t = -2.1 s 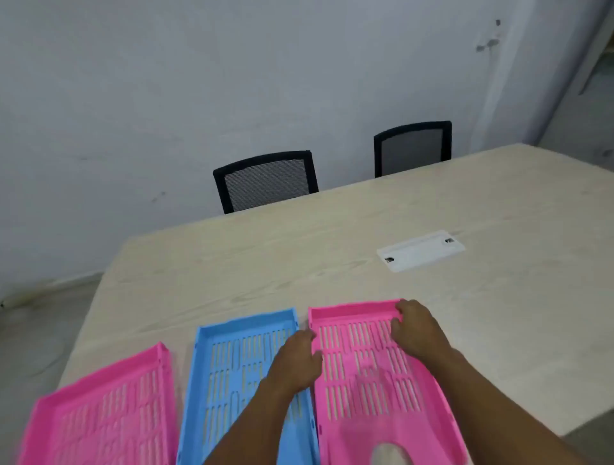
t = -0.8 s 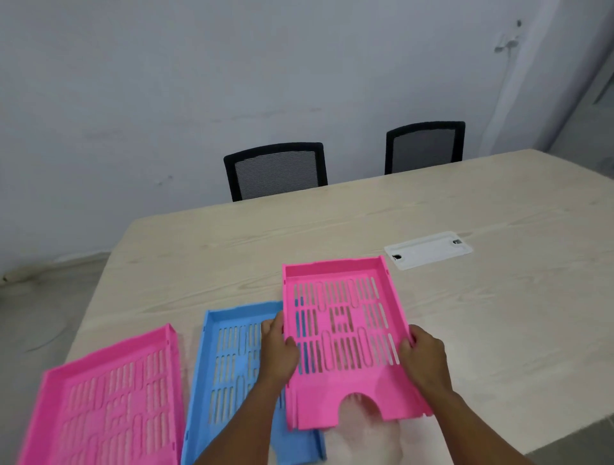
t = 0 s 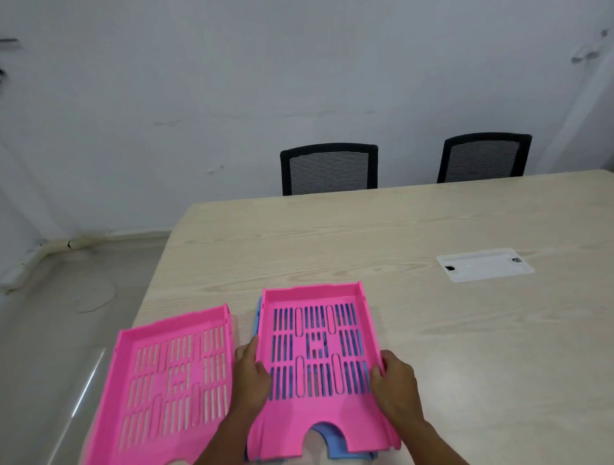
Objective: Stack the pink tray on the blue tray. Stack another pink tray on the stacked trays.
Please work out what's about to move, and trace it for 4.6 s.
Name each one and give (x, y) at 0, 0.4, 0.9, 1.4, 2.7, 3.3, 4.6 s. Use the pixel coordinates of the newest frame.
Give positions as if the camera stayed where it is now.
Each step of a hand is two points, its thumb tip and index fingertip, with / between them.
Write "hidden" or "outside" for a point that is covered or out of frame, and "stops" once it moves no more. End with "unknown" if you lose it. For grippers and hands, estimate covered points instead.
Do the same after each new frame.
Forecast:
pink plastic tray: (318, 362) (311, 361) (304, 359) (305, 360) (339, 353) stops
pink plastic tray: (175, 393) (175, 393) (175, 393) (175, 393) (175, 393) (171, 398) (292, 322)
left hand: (257, 366)/(255, 334) (252, 364)/(248, 333) (241, 359)/(239, 333) (243, 360)/(242, 334) (256, 348)/(254, 336) (114, 429)/(96, 414) (227, 350)/(233, 325)
right hand: (378, 369)/(371, 372) (370, 369)/(364, 370) (363, 364)/(357, 369) (364, 365)/(359, 368) (365, 333)/(365, 316) (215, 371)/(222, 349) (355, 324)/(353, 311)

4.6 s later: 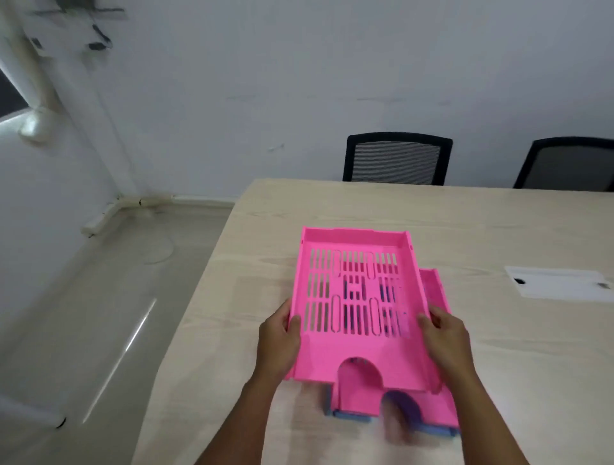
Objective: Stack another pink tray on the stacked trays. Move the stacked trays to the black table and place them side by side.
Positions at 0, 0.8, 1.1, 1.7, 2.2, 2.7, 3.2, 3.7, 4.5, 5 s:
pink plastic tray: (393, 360) (393, 360) (393, 360) (393, 360) (398, 344) (366, 360) (217, 411) outside outside outside
blue plastic tray: (390, 369) (390, 369) (390, 369) (390, 369) (415, 351) (383, 370) (212, 431) outside hidden hidden
pink plastic tray: (357, 304) (403, 324) (405, 323) (403, 325) (404, 330) (372, 346) (199, 410) outside outside outside
left hand: (296, 317)/(303, 295) (345, 336)/(351, 314) (347, 336)/(355, 314) (355, 305)/(336, 307) (359, 321)/(352, 322) (323, 357)/(321, 355) (135, 460)/(150, 444) outside outside outside
right hand: (422, 317)/(421, 304) (471, 331)/(458, 317) (472, 335)/(459, 320) (465, 320)/(452, 326) (465, 320)/(437, 335) (428, 326)/(407, 337) (261, 352)/(249, 362) outside outside outside

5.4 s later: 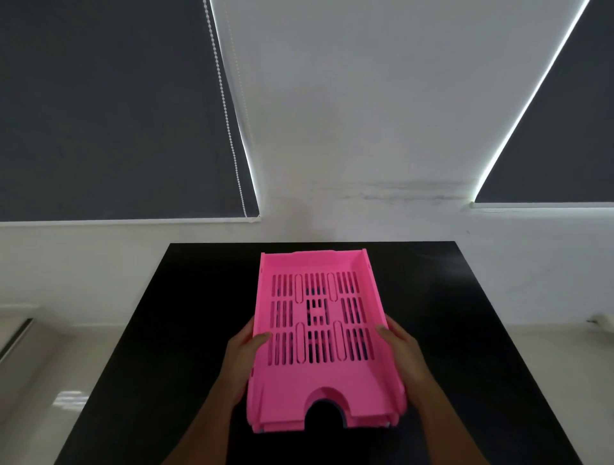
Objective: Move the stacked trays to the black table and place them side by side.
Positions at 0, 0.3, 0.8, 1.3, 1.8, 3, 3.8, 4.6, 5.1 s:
pink plastic tray: (320, 345) (325, 343) (325, 343) (325, 343) (325, 343) (244, 321) (191, 346) (204, 342) (204, 342)
pink plastic tray: (319, 332) (332, 314) (441, 316) (444, 346) (441, 342) (428, 338) stops
left hand: (269, 336)/(272, 318) (280, 313)/(289, 297) (406, 305)/(407, 283) (438, 331)/(397, 315) (422, 314)/(408, 298) (188, 329)/(195, 321) (132, 355)/(142, 348) (263, 347)/(247, 317) (266, 342)/(256, 319)
right hand: (375, 330)/(368, 316) (386, 305)/(377, 292) (513, 316)/(506, 300) (509, 337)/(495, 326) (503, 321)/(497, 324) (298, 312)/(286, 312) (238, 329)/(226, 325) (362, 353)/(387, 345) (369, 348)/(371, 345)

